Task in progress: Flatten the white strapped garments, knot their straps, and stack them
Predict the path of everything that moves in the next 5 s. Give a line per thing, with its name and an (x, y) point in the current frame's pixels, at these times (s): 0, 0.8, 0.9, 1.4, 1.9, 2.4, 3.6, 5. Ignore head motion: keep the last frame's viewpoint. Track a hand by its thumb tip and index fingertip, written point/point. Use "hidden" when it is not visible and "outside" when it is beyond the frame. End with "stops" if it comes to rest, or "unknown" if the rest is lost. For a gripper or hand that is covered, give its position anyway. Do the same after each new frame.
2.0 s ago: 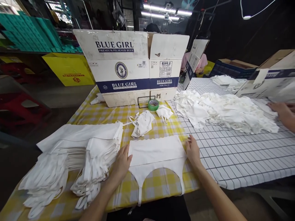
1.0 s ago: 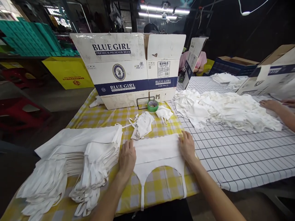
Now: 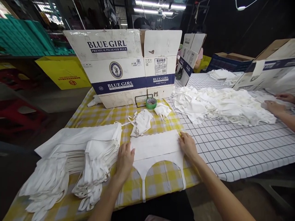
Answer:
left hand: (134, 149)/(132, 143) (140, 142)/(142, 138) (144, 140)/(146, 135) (159, 158)/(161, 147) unknown
right hand: (180, 138)/(179, 132) (174, 138)/(174, 132) (175, 143)/(174, 136) (182, 198)/(180, 188) (194, 208)/(193, 199) outside/(212, 218) (211, 184)/(209, 190) (175, 150)/(177, 152)

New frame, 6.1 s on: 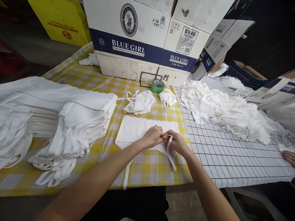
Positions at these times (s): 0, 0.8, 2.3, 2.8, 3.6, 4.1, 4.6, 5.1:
white strapped camisole: (147, 135) (148, 136) (150, 137) (151, 138) (150, 138) (145, 147) (142, 147) (144, 145)
left hand: (164, 138)/(162, 140) (164, 138)/(164, 140) (166, 143)/(174, 140) (167, 142)/(174, 134) (135, 148)/(141, 136) outside/(168, 209) (143, 205)/(151, 210) (141, 200)/(148, 213)
right hand: (168, 138)/(165, 139) (172, 143)/(168, 142) (179, 187)/(181, 179) (181, 209)/(180, 196) outside outside (162, 186)/(157, 183) (149, 186)/(146, 182)

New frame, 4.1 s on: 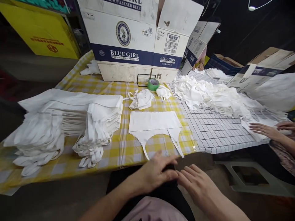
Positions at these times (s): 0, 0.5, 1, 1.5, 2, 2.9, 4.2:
left hand: (176, 173)/(178, 157) (162, 156)/(168, 161) (160, 154)/(166, 162) (147, 134)/(148, 128) (145, 128)/(146, 130) (146, 127)/(144, 129) (141, 131)/(146, 131)
right hand: (182, 180)/(175, 178) (172, 147)/(168, 146) (163, 151)/(160, 148) (158, 137)/(157, 139) (153, 130)/(152, 130) (149, 126)/(147, 127) (148, 129)/(145, 129)

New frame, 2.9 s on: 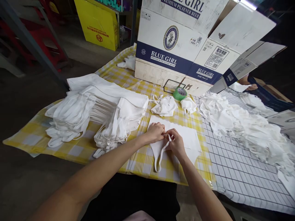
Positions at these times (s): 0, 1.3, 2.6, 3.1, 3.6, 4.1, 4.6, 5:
white strapped camisole: (173, 140) (174, 140) (176, 138) (175, 137) (175, 138) (170, 137) (182, 139) (168, 143)
left hand: (165, 137)/(162, 138) (159, 140)/(164, 142) (162, 134)/(167, 131) (167, 138)/(170, 128) (156, 122)/(156, 116) (154, 118)/(152, 120) (163, 121)/(160, 121) (66, 99)/(78, 95)
right hand: (169, 137)/(167, 138) (171, 143)/(166, 140) (153, 220)/(156, 197) (189, 140)/(189, 131) (210, 140)/(207, 135) (197, 134)/(198, 134) (216, 135)/(207, 132) (253, 149)/(236, 143)

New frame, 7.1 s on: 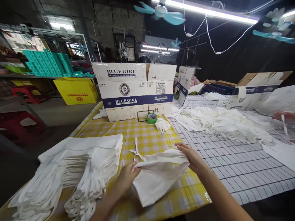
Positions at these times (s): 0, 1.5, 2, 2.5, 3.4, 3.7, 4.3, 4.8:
white strapped camisole: (159, 175) (149, 184) (148, 181) (142, 180) (152, 191) (156, 206) (157, 183) (157, 186)
left hand: (144, 168)/(144, 169) (143, 162)/(149, 159) (145, 170)/(147, 157) (164, 211)/(175, 189) outside/(151, 219) (145, 191)/(149, 177) (136, 164)/(140, 158) (136, 199)/(138, 194)
right hand: (178, 146)/(177, 146) (170, 156)/(167, 163) (164, 163)/(162, 161) (146, 181)/(143, 181) (159, 185)/(161, 186) (162, 184)/(161, 186) (169, 146)/(170, 143) (183, 188)/(179, 181)

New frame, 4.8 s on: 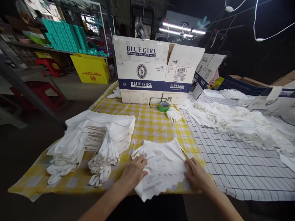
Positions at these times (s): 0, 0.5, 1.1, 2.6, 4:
white strapped camisole: (161, 166) (159, 165) (160, 163) (175, 205) (170, 163)
left hand: (145, 172)/(147, 168) (140, 156)/(143, 157) (140, 176)/(138, 176) (75, 179)/(58, 181) (139, 142)/(139, 144)
right hand: (189, 172)/(185, 166) (177, 192)/(173, 181) (191, 172)/(188, 174) (260, 197)/(253, 185) (193, 142)/(198, 146)

